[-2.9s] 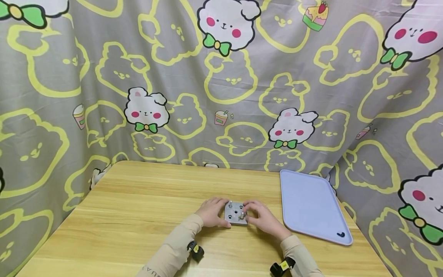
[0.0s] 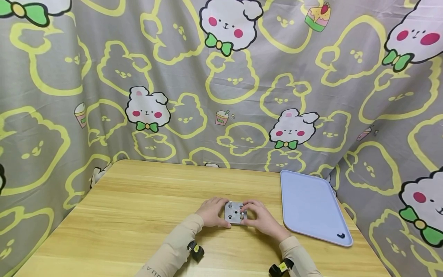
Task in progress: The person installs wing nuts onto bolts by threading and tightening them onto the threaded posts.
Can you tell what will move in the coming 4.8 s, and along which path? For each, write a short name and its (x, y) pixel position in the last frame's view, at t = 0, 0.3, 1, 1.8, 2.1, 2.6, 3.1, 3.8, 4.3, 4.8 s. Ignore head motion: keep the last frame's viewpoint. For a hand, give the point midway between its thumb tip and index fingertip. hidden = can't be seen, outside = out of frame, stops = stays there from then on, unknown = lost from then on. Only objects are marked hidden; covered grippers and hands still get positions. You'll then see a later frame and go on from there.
black wing nut: (341, 235) (341, 235) (341, 235) (341, 235) (341, 235) (341, 236) (340, 232) (330, 212) (301, 194) (274, 182)
right hand: (241, 219) (241, 219) (244, 216) (307, 209) (333, 217) (347, 233) (343, 236) (333, 217) (303, 197) (275, 185)

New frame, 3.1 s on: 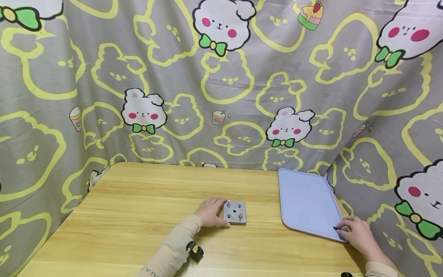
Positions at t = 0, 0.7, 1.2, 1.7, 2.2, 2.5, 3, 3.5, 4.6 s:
black wing nut: (337, 229) (327, 209) (298, 192) (271, 181) (254, 182) (252, 182) (248, 184) (244, 185) (242, 187)
right hand: (341, 232) (331, 214) (301, 194) (272, 183) (256, 184) (253, 184) (250, 186) (244, 187) (243, 188)

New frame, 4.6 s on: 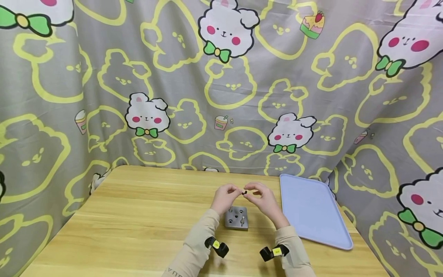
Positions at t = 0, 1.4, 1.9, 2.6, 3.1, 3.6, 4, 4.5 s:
black wing nut: (244, 192) (243, 191) (241, 189) (229, 194) (229, 195) (229, 202) (229, 202) (235, 203)
left hand: (242, 193) (242, 192) (239, 190) (227, 195) (227, 197) (229, 201) (230, 200) (235, 199)
right hand: (245, 193) (247, 191) (251, 187) (244, 215) (243, 219) stops

